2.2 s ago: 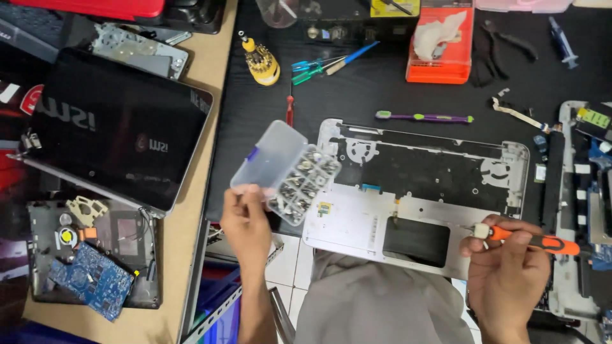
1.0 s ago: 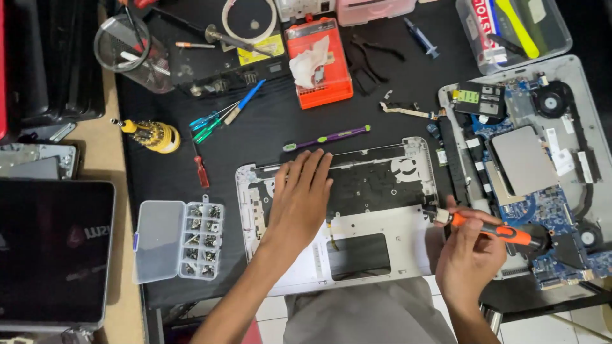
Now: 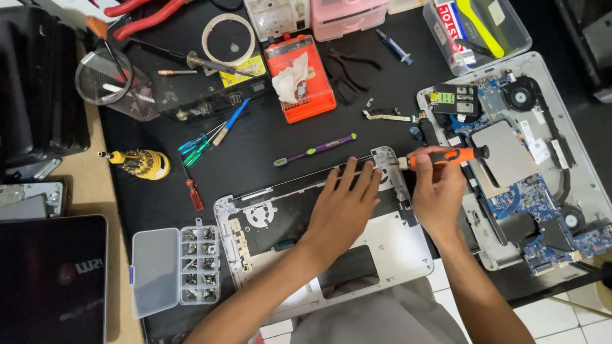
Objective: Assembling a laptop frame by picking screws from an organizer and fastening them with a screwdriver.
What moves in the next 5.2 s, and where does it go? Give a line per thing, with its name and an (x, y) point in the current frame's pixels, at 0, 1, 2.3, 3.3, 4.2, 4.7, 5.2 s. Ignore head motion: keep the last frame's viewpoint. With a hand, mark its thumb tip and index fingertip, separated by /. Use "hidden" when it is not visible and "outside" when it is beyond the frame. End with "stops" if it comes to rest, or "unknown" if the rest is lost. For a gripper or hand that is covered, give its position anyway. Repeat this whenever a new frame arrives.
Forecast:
orange and black screwdriver: (442, 158) (414, 151) (398, 150) (383, 162) hidden hidden hidden
left hand: (378, 197)/(380, 173) (377, 197)/(376, 174) (394, 152)/(398, 152) (359, 184)/(370, 170) (360, 183)/(372, 169) (364, 183)/(370, 171) (363, 183)/(369, 173)
right hand: (422, 153)/(417, 157) (384, 159)/(391, 158) (408, 166)/(395, 140) (407, 159)/(399, 161) (404, 153)/(390, 160) (405, 158)/(396, 161) (398, 167)/(390, 163)

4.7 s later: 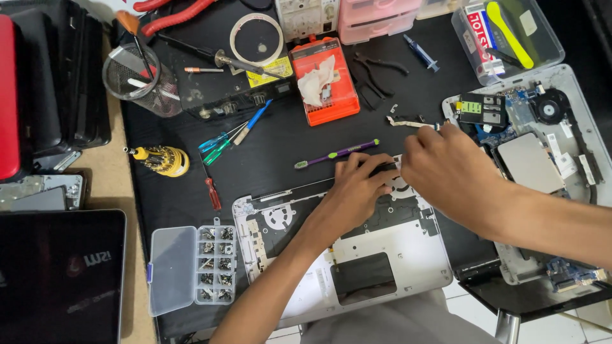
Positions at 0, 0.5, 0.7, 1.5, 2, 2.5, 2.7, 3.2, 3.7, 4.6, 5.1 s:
orange and black screwdriver: hidden hidden hidden hidden hidden hidden hidden hidden hidden (459, 143) (536, 203)
left hand: (391, 188)/(397, 176) (390, 187)/(396, 178) (390, 187)/(397, 176) (392, 189)/(399, 176) (393, 189)/(394, 177) (396, 188)/(396, 177) (396, 188)/(396, 178) (395, 188)/(396, 177) (394, 188)/(393, 178) (377, 189)/(404, 174) (378, 185)/(403, 173)
right hand: (436, 164)/(427, 167) (429, 173)/(421, 169) (432, 172)/(430, 169) (421, 160)/(435, 173) (419, 166)/(426, 179) (414, 162)/(418, 176) (414, 165)/(423, 178) (415, 165)/(420, 169) (416, 168)/(421, 174) (489, 150)/(478, 145) (527, 206)/(530, 189)

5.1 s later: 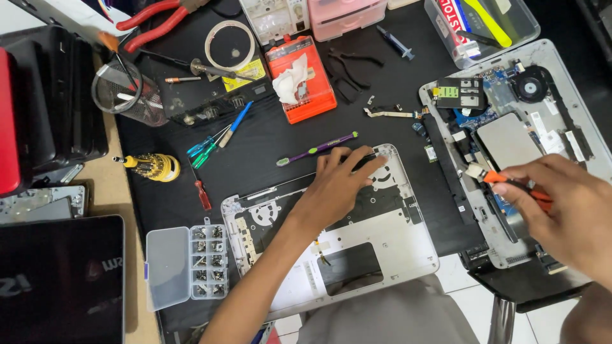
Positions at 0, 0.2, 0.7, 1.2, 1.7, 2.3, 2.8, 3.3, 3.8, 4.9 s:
orange and black screwdriver: (512, 185) (511, 195) (505, 200) (500, 199) (465, 196) (421, 192) (431, 176) (425, 174) (404, 176) (302, 271)
left hand: (357, 178)/(380, 164) (362, 179)/(379, 163) (351, 160)/(388, 166) (359, 160)/(382, 162) (351, 172)/(362, 160) (331, 238)/(312, 214) (251, 236)/(226, 221) (255, 231)/(238, 216) (266, 243)/(246, 229) (182, 297)/(189, 291)
right hand: (502, 189)/(506, 172) (502, 199)/(504, 182) (496, 206)/(489, 186) (489, 207)/(483, 187) (463, 204)/(461, 185) (407, 196)/(415, 208) (420, 176)/(413, 169) (414, 179)/(399, 168) (392, 181)/(384, 166) (295, 274)/(287, 272)

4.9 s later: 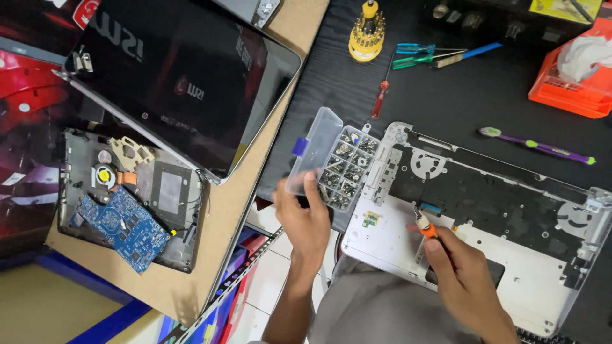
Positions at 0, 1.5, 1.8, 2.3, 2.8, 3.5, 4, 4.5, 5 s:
clear plastic screw organizer box: (335, 162) (478, 237) (476, 238) (488, 244) (487, 244) (487, 239) (486, 236) (529, 249) (515, 238)
orange and black screwdriver: (435, 241) outside outside outside outside outside outside outside outside
left hand: (311, 178)/(313, 177) (431, 254)/(424, 246) (425, 258)/(405, 260) (445, 262)/(463, 263) (439, 259)/(431, 273) (443, 254)/(451, 272) (437, 248)/(443, 242) (509, 239)/(502, 239) (488, 219)/(495, 217)
right hand: (432, 240)/(408, 229) outside/(598, 335) outside outside/(576, 339) outside/(595, 342) outside/(572, 330) outside/(573, 329) outside (597, 287)/(597, 294)

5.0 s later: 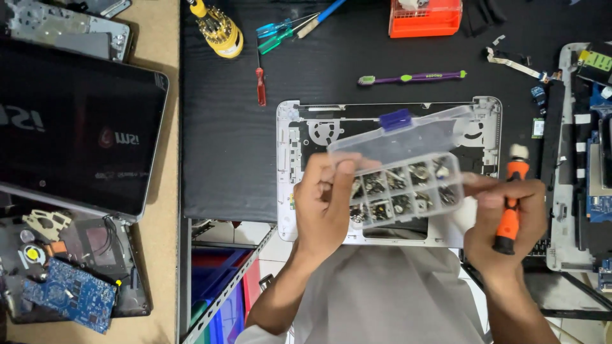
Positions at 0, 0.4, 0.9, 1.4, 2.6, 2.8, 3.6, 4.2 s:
clear plastic screw organizer box: (402, 174) (388, 171) (400, 176) (434, 183) (433, 190) (432, 191) (434, 195) (428, 197)
orange and black screwdriver: (512, 203) (469, 176) (528, 182) (529, 200) (522, 213) (523, 213) (523, 220) (519, 216)
left hand: (349, 167)/(358, 163) (330, 170)/(335, 169) (335, 171)/(341, 173) (384, 193)/(371, 149) (390, 232)/(384, 166) (388, 227)/(383, 169) (392, 223)/(377, 185) (396, 227)/(389, 177)
right hand: (488, 191)/(491, 197) (482, 207)/(457, 184) (505, 174)/(499, 162) (488, 194)/(506, 200) (484, 194)/(504, 220) (482, 197)/(507, 223) (483, 204)/(508, 228) (472, 200)/(501, 225)

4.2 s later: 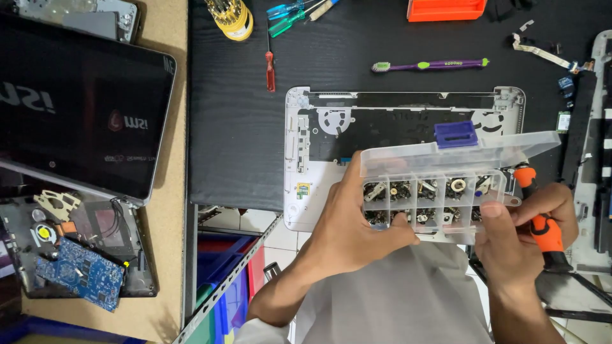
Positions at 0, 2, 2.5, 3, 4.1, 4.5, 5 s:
clear plastic screw organizer box: (440, 191) (433, 195) (417, 188) (410, 188) (413, 189) (416, 187) (349, 167)
orange and black screwdriver: (537, 215) (535, 214) (555, 271) (506, 271) (520, 246) (551, 206) (517, 190)
left hand: (405, 221)/(401, 169) (396, 225)/(392, 169) (393, 221)/(379, 167) (391, 220)/(378, 168) (392, 223)/(380, 171) (401, 223)/(381, 166) (347, 205)/(324, 163)
right hand: (487, 197)/(517, 223) (489, 204)/(517, 215) (556, 278)/(551, 262) (446, 261)/(450, 242) (477, 243)/(468, 224) (560, 206)/(522, 206) (552, 175)/(509, 183)

